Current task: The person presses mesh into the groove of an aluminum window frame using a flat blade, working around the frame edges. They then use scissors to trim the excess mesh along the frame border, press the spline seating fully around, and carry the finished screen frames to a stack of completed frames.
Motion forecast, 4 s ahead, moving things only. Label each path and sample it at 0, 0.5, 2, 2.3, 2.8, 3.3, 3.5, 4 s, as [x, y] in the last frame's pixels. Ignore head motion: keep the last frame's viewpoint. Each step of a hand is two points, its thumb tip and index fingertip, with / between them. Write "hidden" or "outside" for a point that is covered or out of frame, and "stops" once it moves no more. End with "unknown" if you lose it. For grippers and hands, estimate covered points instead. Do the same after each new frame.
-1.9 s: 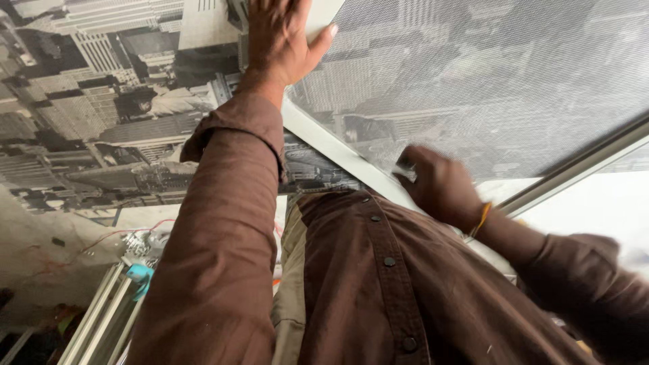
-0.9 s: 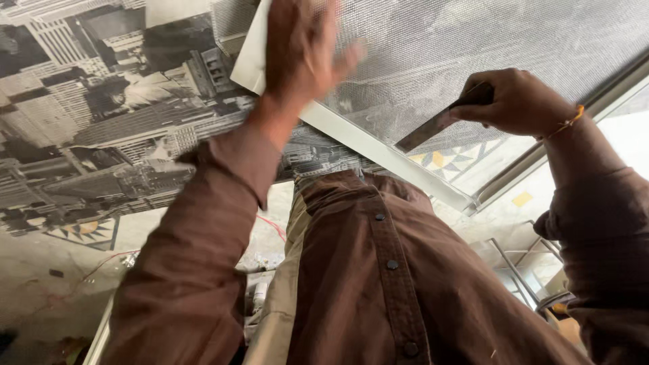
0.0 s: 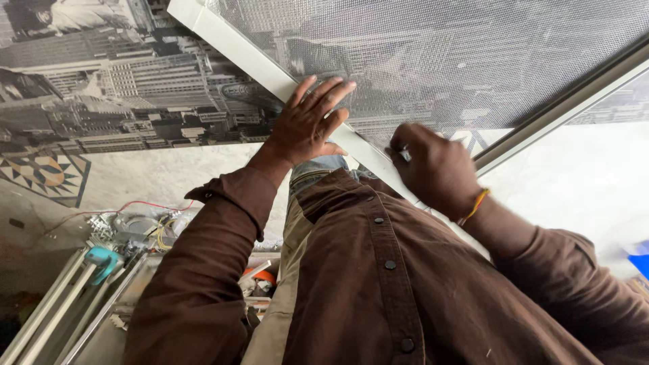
aluminum mesh screen frame: [426, 51] [421, 52] [424, 48] [424, 46] [432, 41] [433, 35] [430, 42] [432, 64]
flat metal blade with L-shaped handle: [390, 149] [388, 113] [380, 82] [382, 81] [380, 79] [358, 89] [392, 96] [432, 132]
left hand: [342, 157]/[347, 115] [342, 159]/[344, 117] [334, 141]/[330, 98] [335, 142]/[328, 100] [326, 138]/[319, 87] [327, 134]/[316, 93] [331, 142]/[333, 90] [373, 178]/[391, 145]
right hand: [391, 140]/[403, 141] [392, 114]/[399, 107] [397, 76]/[400, 71] [396, 74]/[400, 68] [393, 76]/[404, 68] [369, 91]/[378, 74] [403, 93]/[411, 83] [449, 127]/[452, 118]

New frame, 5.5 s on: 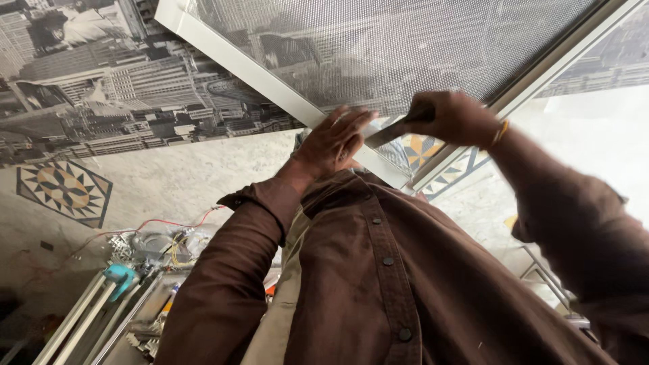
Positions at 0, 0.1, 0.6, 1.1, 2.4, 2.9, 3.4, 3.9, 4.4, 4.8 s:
aluminum mesh screen frame: [396, 46] [396, 41] [395, 45] [396, 43] [404, 33] [399, 35] [388, 36] [366, 36] [368, 24] [366, 25]
flat metal blade with L-shaped handle: [400, 128] [392, 150] [393, 104] [386, 119] [354, 106] [362, 86] [359, 82] [360, 91] [450, 158] [455, 129]
left hand: [359, 170]/[355, 142] [359, 170]/[354, 142] [351, 162]/[346, 126] [349, 161]/[344, 124] [333, 147]/[321, 111] [331, 147]/[321, 110] [328, 145]/[320, 97] [329, 150]/[321, 99] [356, 181]/[353, 164] [365, 176]/[358, 161]
right hand: [404, 129]/[408, 121] [393, 142]/[402, 139] [409, 101]/[410, 96] [389, 120]/[399, 111] [361, 104]/[368, 91] [376, 81]/[375, 74] [371, 78]/[374, 65] [377, 85]/[384, 77] [463, 173]/[462, 174] [480, 140]/[479, 137]

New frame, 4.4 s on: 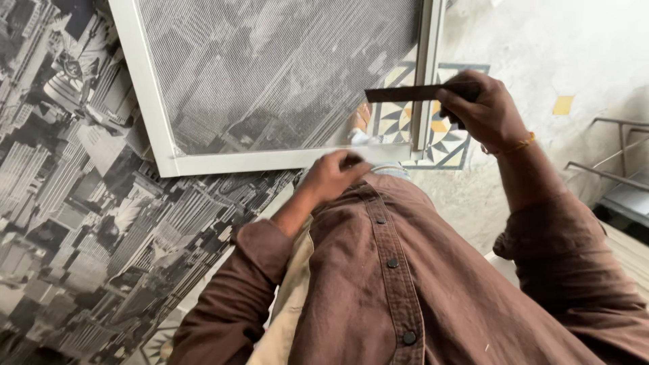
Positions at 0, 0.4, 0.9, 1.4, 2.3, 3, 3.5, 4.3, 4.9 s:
aluminum mesh screen frame: [289, 61] [294, 64] outside outside outside outside outside outside outside
flat metal blade with L-shaped handle: [421, 93] [406, 71] [394, 71] [376, 77] [378, 80] [389, 81] [393, 80] [403, 92] [406, 89]
left hand: [369, 169]/[360, 160] [379, 163]/[367, 157] [408, 123]/[403, 119] [406, 117]/[391, 120] [403, 114]/[382, 123] [400, 119]/[392, 119] [404, 117]/[395, 121] [406, 120]/[398, 118] [408, 122]/[388, 123]
right hand: [439, 95]/[441, 96] [430, 62]/[429, 61] [398, 51]/[394, 43] [377, 56]/[372, 51] [384, 63]/[380, 58] [395, 66]/[392, 61] [398, 58]/[394, 53] [414, 83]/[409, 76] [415, 77]/[413, 73]

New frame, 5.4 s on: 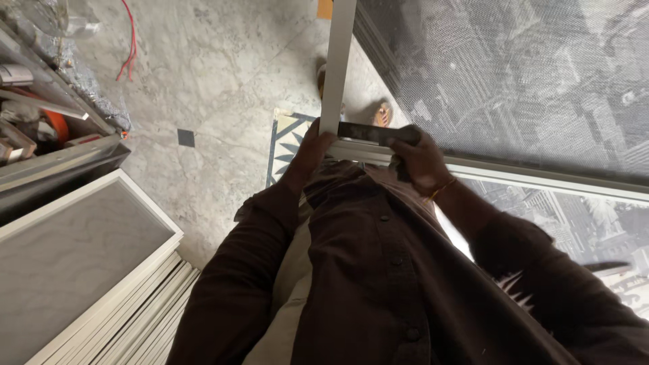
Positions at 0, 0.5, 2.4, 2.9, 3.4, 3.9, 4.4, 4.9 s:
aluminum mesh screen frame: [507, 81] [525, 68] [493, 16] [474, 9] [476, 7] [479, 8] [485, 2] outside
flat metal blade with L-shaped handle: [377, 134] [413, 110] outside outside outside outside outside outside
left hand: [332, 134]/[336, 119] [324, 117]/[314, 108] outside outside outside outside outside outside
right hand: [390, 140]/[391, 140] [432, 116]/[435, 112] outside outside outside outside outside outside

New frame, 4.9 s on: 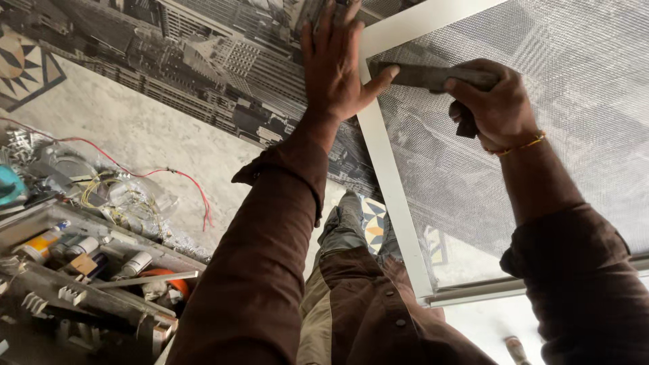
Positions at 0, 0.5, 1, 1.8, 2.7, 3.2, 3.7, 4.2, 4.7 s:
aluminum mesh screen frame: [537, 137] [532, 130] [535, 130] hidden [547, 210] [544, 198] [542, 188] [543, 191] [529, 162]
flat metal blade with L-shaped handle: [434, 78] [433, 53] [437, 71] [457, 179] [453, 252] [447, 250] [443, 274] [441, 247] [430, 262]
right hand: [450, 83]/[449, 79] [445, 60]/[448, 55] [457, 66]/[452, 67] [476, 176]/[469, 172] [451, 246]/[457, 237] [445, 242]/[452, 233] [441, 272]/[444, 258] [442, 241]/[447, 231] [429, 257]/[432, 246]

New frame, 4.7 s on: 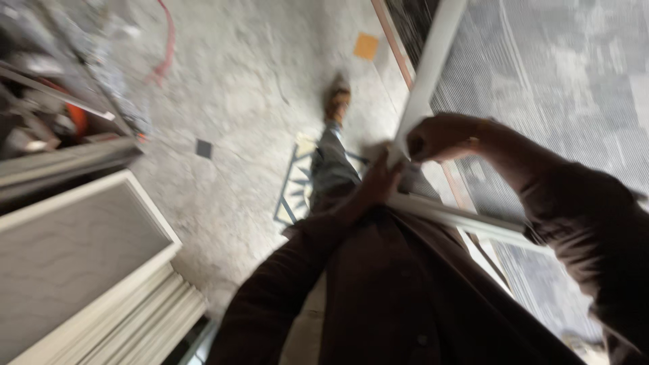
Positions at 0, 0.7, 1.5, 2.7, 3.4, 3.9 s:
aluminum mesh screen frame: [548, 117] [543, 80] [558, 147] outside [641, 163] [463, 102]
flat metal blade with L-shaped handle: [409, 170] [415, 171] [441, 200] [498, 286] [580, 288] hidden
left hand: [403, 170]/[412, 151] [414, 164]/[411, 143] [393, 155]/[398, 165] [383, 159]/[381, 154] [345, 177]/[342, 179] [222, 277]/[235, 274]
right hand: [413, 162]/[419, 157] [422, 160]/[423, 154] [456, 200]/[451, 198] [517, 290]/[511, 284] outside outside

